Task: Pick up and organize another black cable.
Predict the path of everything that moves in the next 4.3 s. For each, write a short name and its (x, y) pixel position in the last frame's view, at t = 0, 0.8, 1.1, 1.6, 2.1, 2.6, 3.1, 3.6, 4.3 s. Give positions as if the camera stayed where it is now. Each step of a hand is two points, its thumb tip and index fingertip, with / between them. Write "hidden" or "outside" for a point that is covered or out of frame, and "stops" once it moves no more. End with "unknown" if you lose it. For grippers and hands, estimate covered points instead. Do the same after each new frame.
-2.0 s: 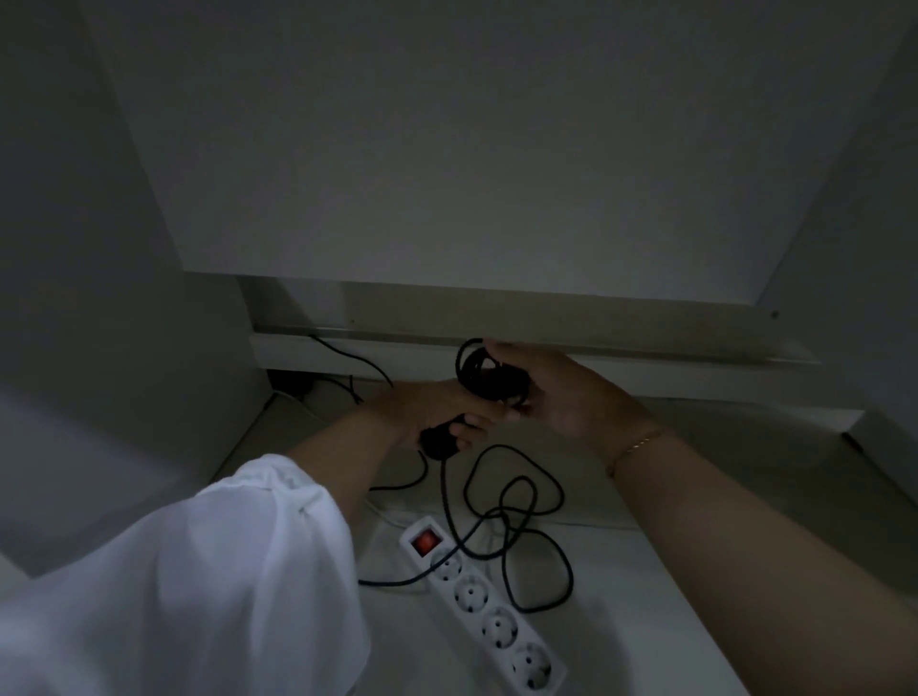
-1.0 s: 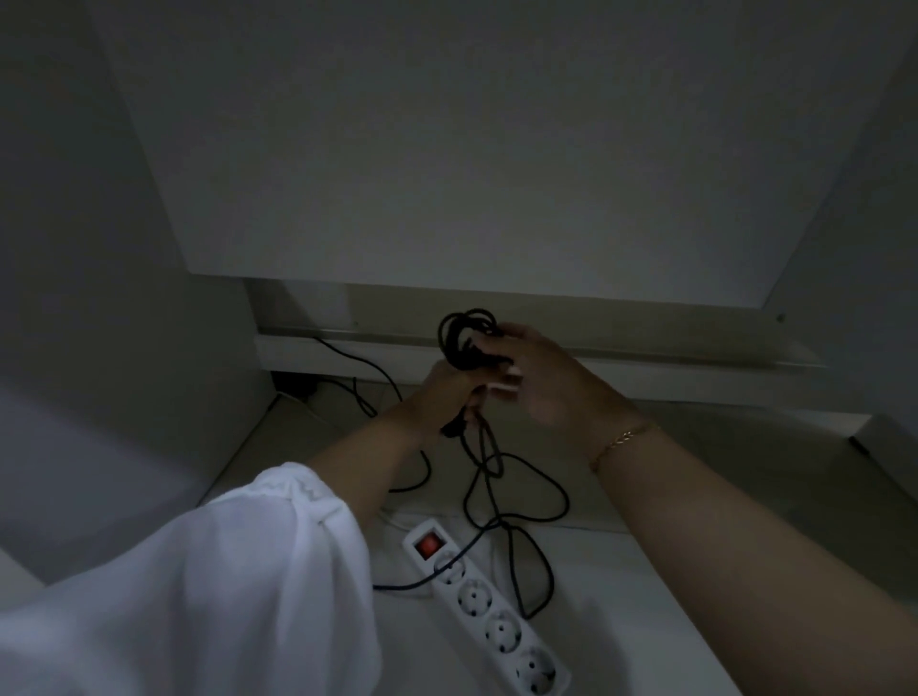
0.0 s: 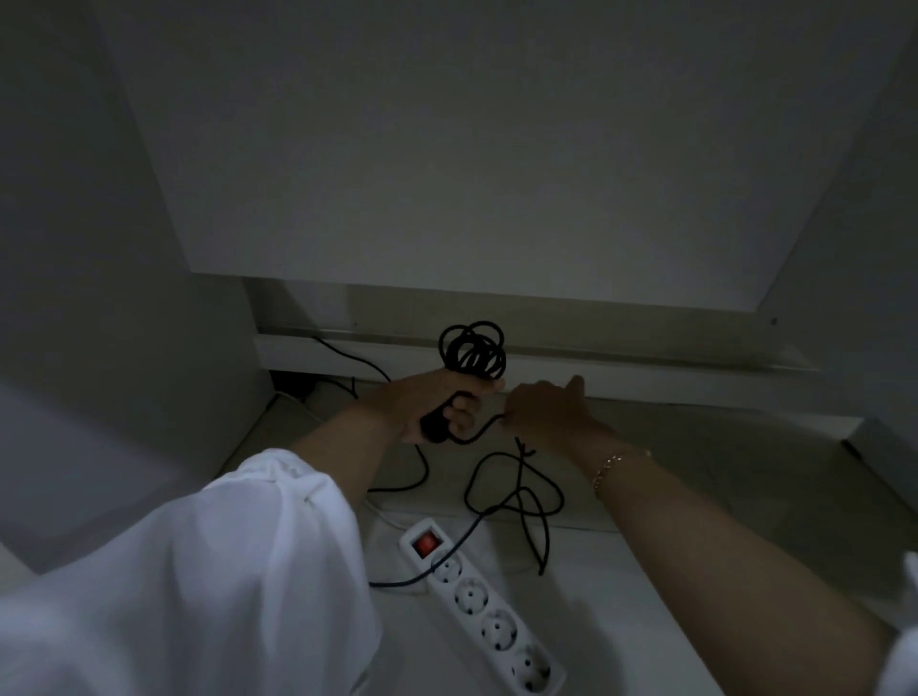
black power cable: (468, 366) (466, 367) (428, 338) (452, 346) (441, 367) (459, 368) (458, 364) (432, 350) (433, 356)
left hand: (499, 386)/(485, 388) (492, 387)/(490, 395) (458, 339)/(465, 346) (488, 347)/(495, 354) (474, 374)/(469, 391) (471, 340)/(505, 371) (476, 333)/(499, 365) (463, 338)/(460, 363) (456, 347)/(460, 370)
right hand: (504, 414)/(515, 419) (502, 372)/(511, 383) (492, 415)/(490, 434) (497, 366)/(488, 364) (473, 353)/(471, 350) (466, 345)/(494, 379) (477, 333)/(488, 367) (455, 380)/(458, 395) (444, 389)/(466, 407)

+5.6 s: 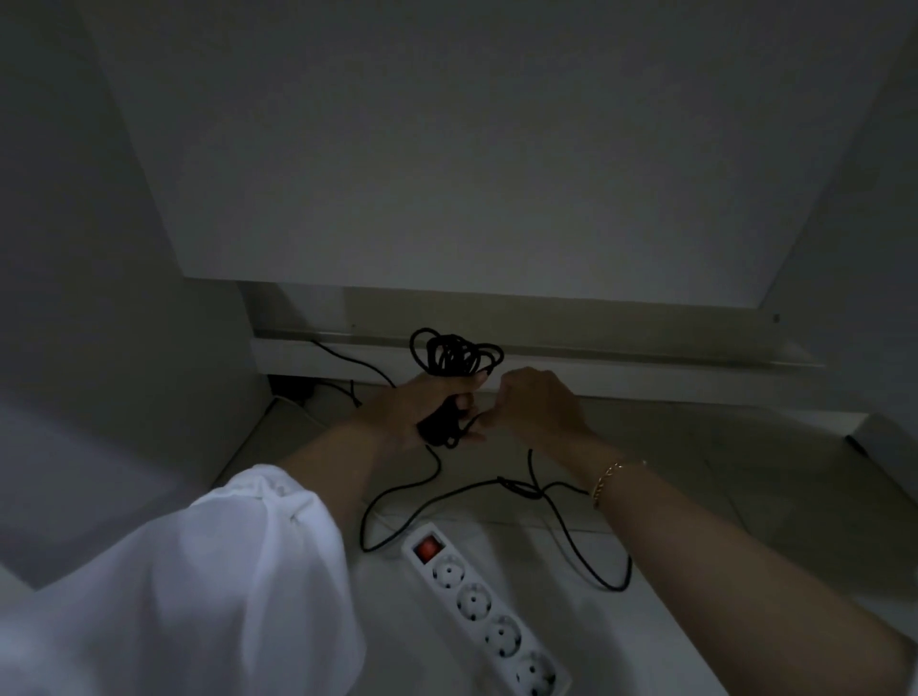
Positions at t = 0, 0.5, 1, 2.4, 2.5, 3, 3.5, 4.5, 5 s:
black power cable: (452, 370) (424, 361) (453, 388) (442, 360) (444, 360) (417, 346) (431, 363) (431, 352) (437, 367)
left hand: (489, 378)/(481, 387) (455, 378)/(438, 388) (478, 418)/(476, 416) (475, 343)/(473, 368) (480, 354)/(475, 374) (443, 345)/(441, 355) (458, 386)/(446, 382) (458, 362)/(459, 362) (468, 378)/(463, 382)
right hand: (473, 418)/(502, 407) (501, 422)/(502, 425) (483, 370)/(512, 376) (478, 367)/(466, 369) (476, 378)/(460, 369) (451, 379)/(450, 384) (483, 425)/(488, 432) (474, 411)/(478, 393) (485, 373)/(486, 374)

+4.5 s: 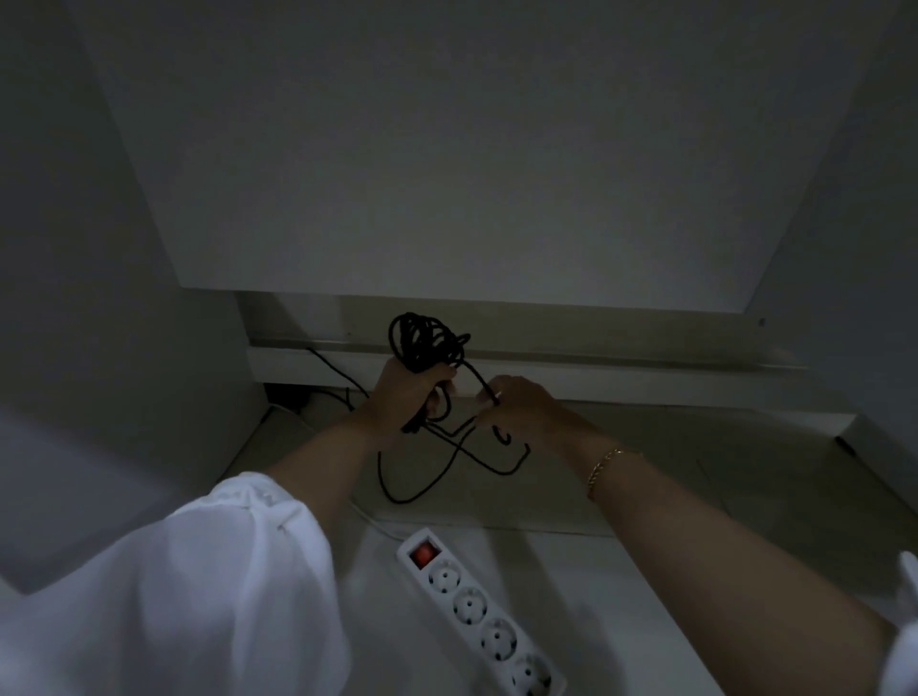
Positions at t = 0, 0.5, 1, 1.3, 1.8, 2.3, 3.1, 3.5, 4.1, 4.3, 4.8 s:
black power cable: (426, 359) (432, 373) (410, 347) (402, 348) (438, 373) (411, 340) (411, 352) (404, 352) (381, 355) (392, 355) (417, 354)
left hand: (452, 368)/(453, 369) (462, 384)/(457, 388) (439, 346)/(438, 352) (431, 339)/(432, 344) (472, 379)/(475, 380) (447, 327)/(440, 337) (446, 343)/(441, 351) (440, 343)/(436, 352) (413, 341)/(414, 345) (424, 345)/(424, 348) (450, 344)/(444, 354)
right hand: (469, 416)/(472, 398) (479, 378)/(480, 380) (455, 391)/(453, 400) (467, 414)/(463, 427) (493, 373)/(475, 387) (466, 387)/(465, 367) (464, 385)/(465, 398) (461, 390)/(490, 406) (476, 411)/(469, 438) (473, 424)/(456, 430) (460, 420)/(454, 419)

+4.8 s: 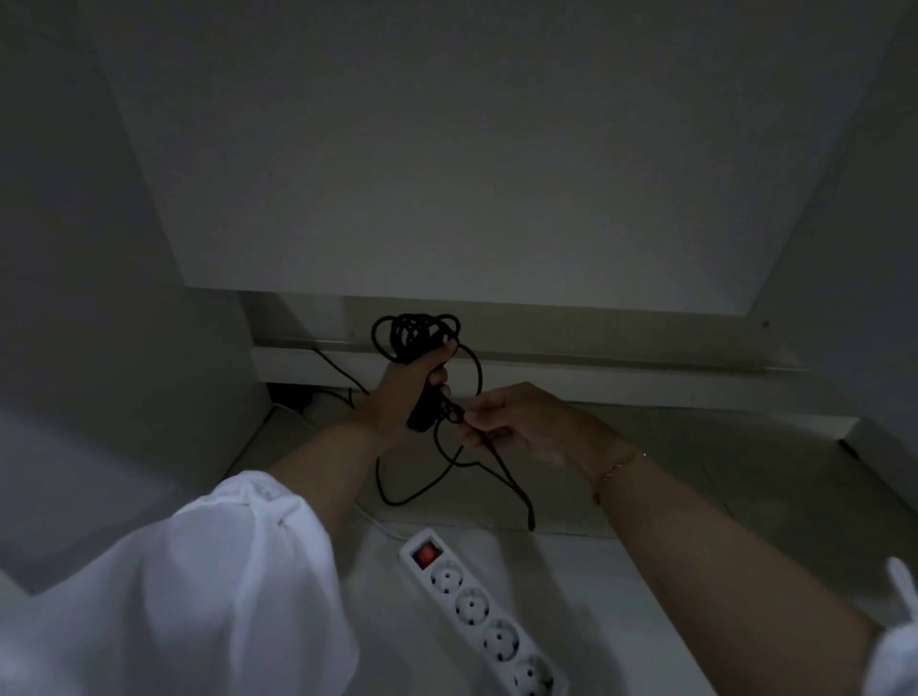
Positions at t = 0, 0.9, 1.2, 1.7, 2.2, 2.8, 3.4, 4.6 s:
black power cable: (420, 353) (402, 384) (424, 381) (418, 374) (428, 376) (401, 378) (412, 369) (407, 362)
left hand: (454, 343)/(447, 353) (435, 371)/(430, 390) (462, 377)/(454, 396) (451, 375)/(445, 391) (459, 375)/(467, 386) (430, 385)/(431, 392) (440, 371)/(441, 377) (436, 364)/(442, 372)
right hand: (463, 418)/(458, 417) (473, 421)/(470, 404) (449, 415)/(439, 401) (451, 416)/(439, 402) (456, 390)/(453, 391) (437, 405)/(430, 392) (443, 398)/(449, 405) (428, 390)/(436, 392)

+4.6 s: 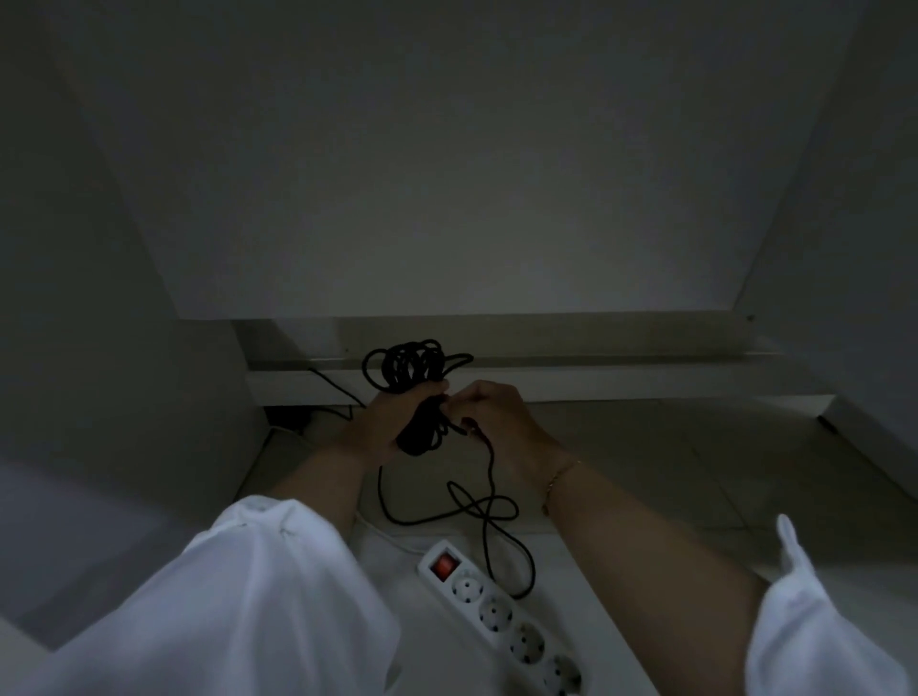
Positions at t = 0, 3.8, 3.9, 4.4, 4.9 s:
black power cable: (417, 382) (525, 385) (519, 384) (509, 401) (498, 400)
left hand: (445, 381)/(452, 389) (416, 400)/(419, 402) (402, 369)/(402, 379) (444, 345)/(467, 359) (465, 363)/(484, 378)
right hand: (441, 409)/(451, 411) (504, 370)/(504, 358) (497, 370)/(500, 359) (486, 381)/(500, 384) (469, 381)/(471, 384)

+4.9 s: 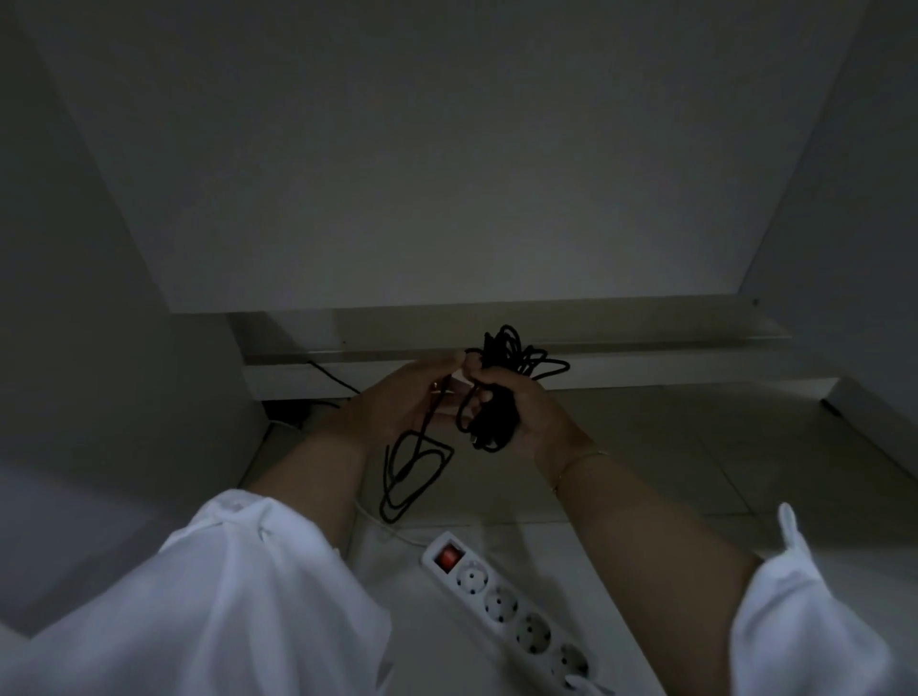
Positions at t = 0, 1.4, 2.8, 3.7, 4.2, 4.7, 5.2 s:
black power cable: (499, 390) (505, 380) (477, 366) (413, 368) (400, 394) (372, 390) (386, 390)
left hand: (466, 353)/(485, 368) (481, 368)/(470, 397) (508, 368)/(499, 358) (439, 356)/(429, 360) (437, 388)/(425, 392) (399, 379)/(387, 383) (411, 376)/(402, 379)
right hand: (469, 371)/(471, 374) (475, 352)/(473, 365) (454, 359)/(467, 341) (424, 467)/(424, 445) (467, 391)/(460, 377) (472, 383)/(468, 398) (483, 424)/(478, 429)

